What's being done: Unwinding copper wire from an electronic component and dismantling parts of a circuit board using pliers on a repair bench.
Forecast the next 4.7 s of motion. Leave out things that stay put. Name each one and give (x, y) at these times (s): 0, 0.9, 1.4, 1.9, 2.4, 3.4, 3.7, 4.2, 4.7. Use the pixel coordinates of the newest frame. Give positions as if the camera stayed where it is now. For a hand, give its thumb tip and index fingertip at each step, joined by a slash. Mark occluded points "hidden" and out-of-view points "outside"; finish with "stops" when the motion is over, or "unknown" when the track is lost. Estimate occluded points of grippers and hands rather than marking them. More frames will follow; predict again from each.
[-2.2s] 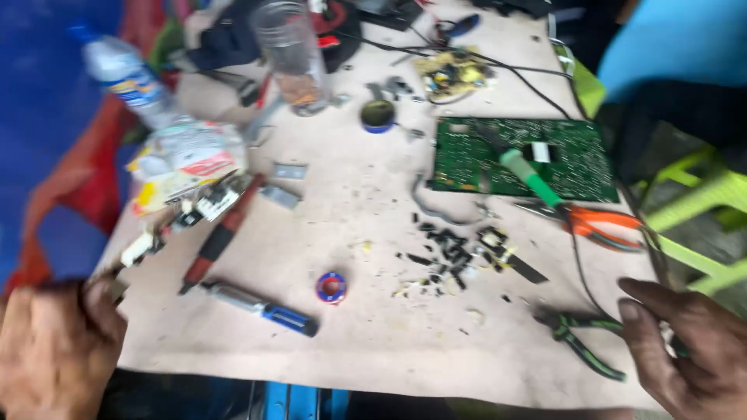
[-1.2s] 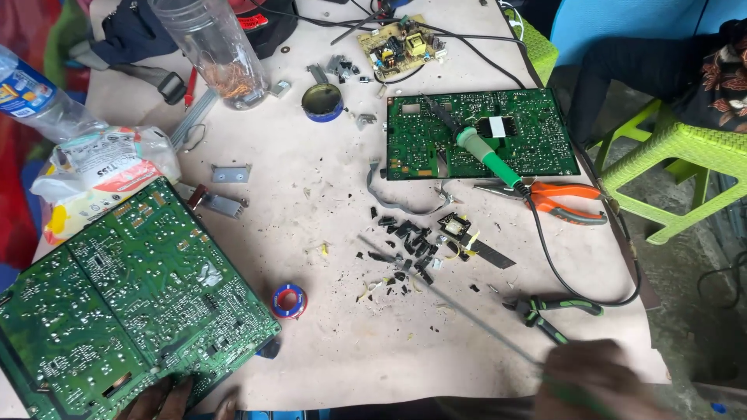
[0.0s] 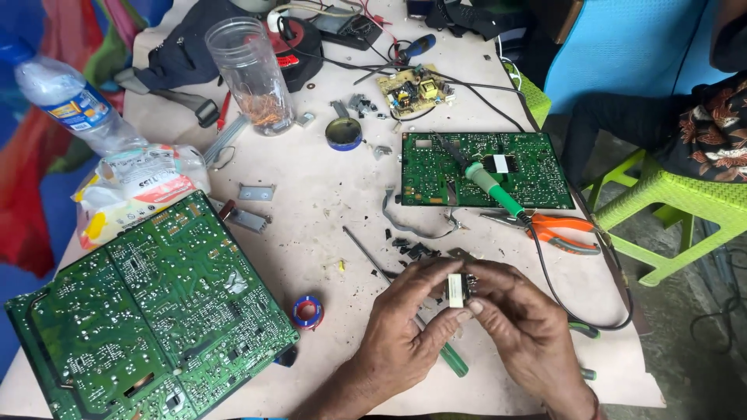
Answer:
small taped transformer: (460, 289) (464, 320) (426, 301) (394, 309) (403, 299) (416, 315) (413, 311) stops
green and black cutting pliers: (582, 331) (582, 331) (537, 333) (523, 350) (508, 325) (434, 326) (431, 329) (435, 322) (434, 321)
left hand: (462, 311)/(458, 260) (465, 336)/(465, 296) (430, 320)/(421, 292) (403, 318)/(403, 296) (409, 314)/(393, 282) (423, 326)/(397, 298) (419, 323)/(394, 297) (423, 321)/(400, 293) (406, 322)/(399, 290)
right hand: (469, 311)/(468, 271) (493, 313)/(477, 295) (538, 346)/(543, 319) (514, 366)/(514, 328) (527, 356)/(503, 298) (466, 316)/(459, 280) (457, 323)/(452, 276) (462, 321)/(455, 273) (437, 339)/(433, 298)

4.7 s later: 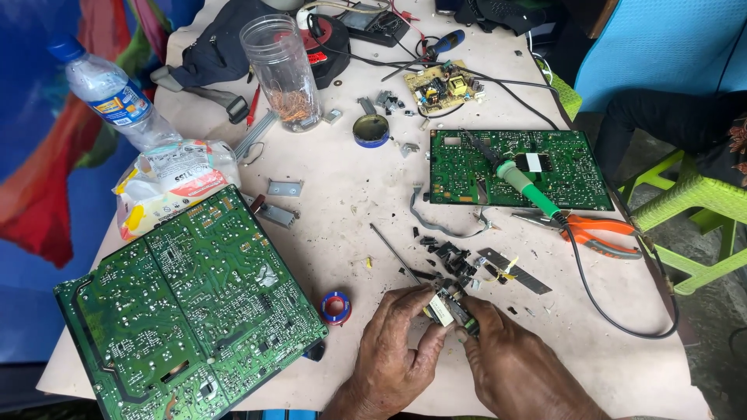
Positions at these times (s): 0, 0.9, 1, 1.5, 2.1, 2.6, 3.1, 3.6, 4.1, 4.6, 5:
small taped transformer: (445, 308) (426, 292) (425, 289) (418, 296) (414, 302) (410, 307) (420, 305) (426, 315) (410, 301) (428, 322) (430, 323)
green and black cutting pliers: (468, 323) (450, 318) (451, 318) (442, 326) (488, 388) (488, 299) (487, 285) (480, 287) (476, 312) (459, 331) (454, 333)
left hand: (439, 323)/(431, 291) (416, 295)/(427, 286) (410, 293)/(424, 283) (399, 296)/(425, 291) (447, 371)/(452, 370) (391, 287)/(420, 301) (401, 288)/(425, 294) (417, 288)/(457, 298) (372, 294)/(425, 289) (410, 348)/(439, 292) (432, 345)/(445, 299)
right hand: (466, 341)/(462, 299) (442, 339)/(440, 301) (441, 337)/(441, 298) (430, 345)/(429, 346) (490, 386)/(477, 398) (522, 312)/(491, 271) (523, 305)/(496, 250) (521, 306)/(485, 250) (504, 328)/(483, 266) (466, 347)/(469, 281) (461, 343)/(467, 291)

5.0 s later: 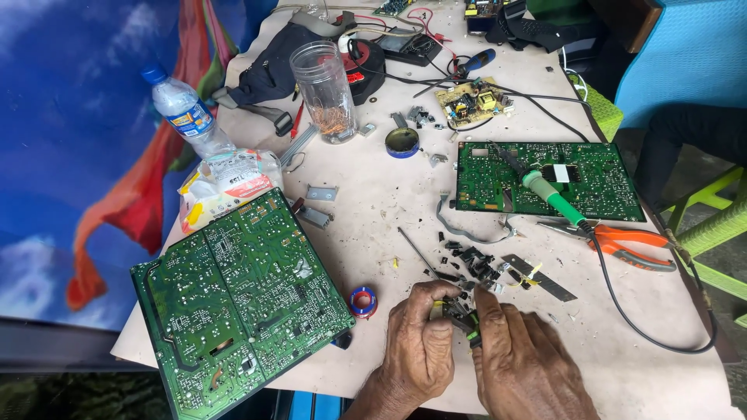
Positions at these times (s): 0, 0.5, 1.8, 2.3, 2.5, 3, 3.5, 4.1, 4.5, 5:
small taped transformer: (442, 308) hidden (424, 282) (430, 300) (435, 302) (444, 301) (439, 307) (433, 289) (426, 291) (436, 306)
green and black cutting pliers: (469, 327) (473, 323) (490, 300) (478, 319) (473, 316) (475, 318) (474, 323) (518, 301) (527, 349) (546, 347)
left hand: (441, 323)/(458, 290) (445, 296)/(470, 299) (401, 269)/(438, 273) (403, 272)/(450, 299) (406, 270)/(442, 313) (415, 268)/(455, 270) (420, 271)/(445, 296) (417, 278)/(427, 283) (442, 297)/(427, 285) (449, 315)/(438, 294)
right hand: (476, 338)/(482, 288) (463, 343)/(476, 313) (500, 316)/(491, 268) (495, 307)/(479, 264) (493, 307)/(474, 264) (493, 307)/(480, 274) (475, 330)/(467, 286) (530, 319)/(526, 284) (536, 361)/(525, 318) (549, 367)/(544, 313)

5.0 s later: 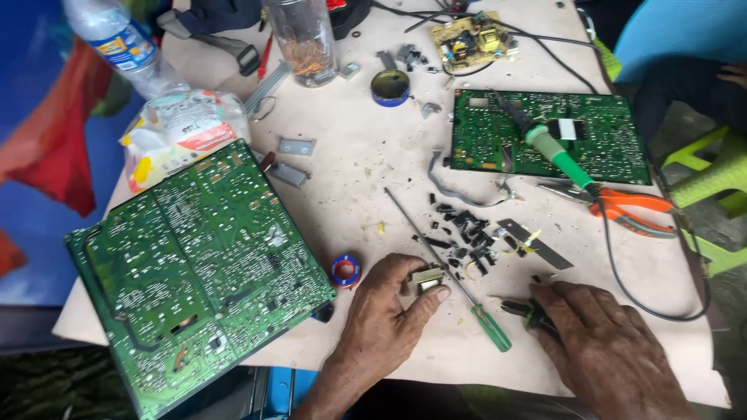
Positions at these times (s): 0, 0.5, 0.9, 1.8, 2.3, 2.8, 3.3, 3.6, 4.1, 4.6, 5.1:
small taped transformer: (427, 280) (429, 290) (423, 290) (433, 286) (420, 290) (424, 295) (423, 280) (421, 279) (429, 281) (438, 283) (419, 290)
orange long-nose pliers: (614, 204) (614, 204) (619, 201) (612, 352) (454, 318) (538, 353) (616, 386) (552, 380) (451, 297) (539, 314) (470, 314)
left hand: (442, 291)/(430, 267) (443, 299)/(429, 278) (424, 302)/(420, 269) (431, 300)/(421, 287) (418, 302)/(407, 287) (418, 306)/(409, 290) (429, 301)/(410, 279) (421, 292)/(408, 280) (422, 292)/(410, 275) (448, 301)/(431, 264) (414, 304)/(417, 284)
right hand: (537, 337)/(537, 283) (639, 247)/(649, 212) (616, 224)/(648, 195) (642, 336)/(602, 342) (467, 346)/(472, 308) (603, 341)/(628, 341) (589, 322)/(594, 313) (495, 315)/(517, 281) (463, 336)/(475, 290) (523, 358)/(579, 316) (473, 354)/(498, 315)

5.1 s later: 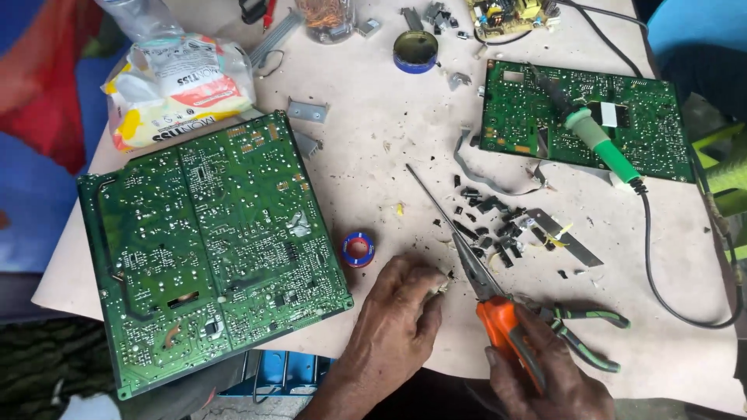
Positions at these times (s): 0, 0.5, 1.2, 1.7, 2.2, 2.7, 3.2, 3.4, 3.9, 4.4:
small taped transformer: (442, 285) (438, 275) (437, 273) (437, 266) (440, 272) (437, 259) (455, 280) (454, 282) (453, 291) (424, 276)
orange long-nose pliers: (496, 313) (521, 331) (597, 330) (487, 303) (512, 297) (544, 289) (653, 359) (595, 365) (575, 331) (617, 248)
left hand: (436, 299)/(441, 279) (429, 296)/(434, 279) (436, 297)/(425, 265) (429, 282)/(425, 260) (429, 281)/(424, 273) (434, 276)/(425, 243) (441, 289)/(438, 279) (443, 288)/(440, 273) (444, 293)/(443, 277) (412, 280)/(422, 254)
right hand: (494, 353)/(524, 314) (540, 392)/(541, 363) (514, 351)/(549, 300) (488, 357)/(500, 308) (584, 293)/(583, 270) (535, 336)/(578, 302) (589, 381)/(568, 363) (601, 366)/(540, 336) (585, 340)/(591, 289) (615, 255)/(623, 246)

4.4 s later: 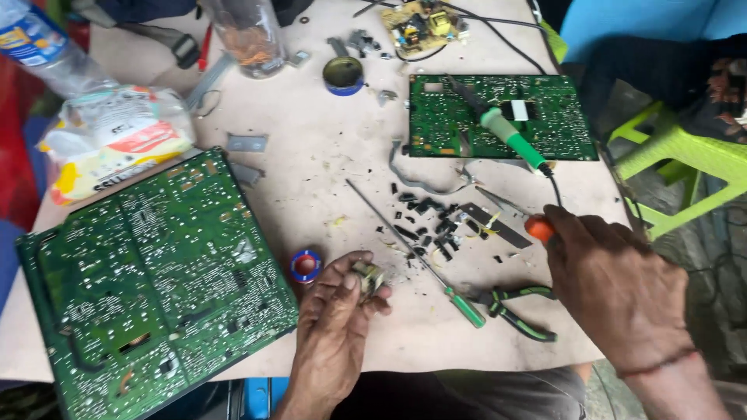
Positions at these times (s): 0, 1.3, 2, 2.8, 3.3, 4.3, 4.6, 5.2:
small taped transformer: (368, 279) (373, 301) (396, 287) (408, 296) (405, 290) (395, 284) (385, 284) (381, 274)
orange long-nose pliers: (536, 226) (468, 249) stops
left hand: (355, 283)/(366, 259) (395, 308)/(381, 280) (406, 302)/(397, 263) (403, 312)/(407, 270) (401, 308)/(395, 262) (397, 302)/(387, 259) (390, 297)/(383, 262) (376, 301)/(377, 250)
right hand: (536, 233)/(544, 225) (499, 241)/(503, 219) (434, 307)/(425, 279) (427, 295)/(413, 285) (425, 289)/(412, 277) (427, 304)/(417, 281) (504, 308)/(496, 278) (453, 295)/(465, 286)

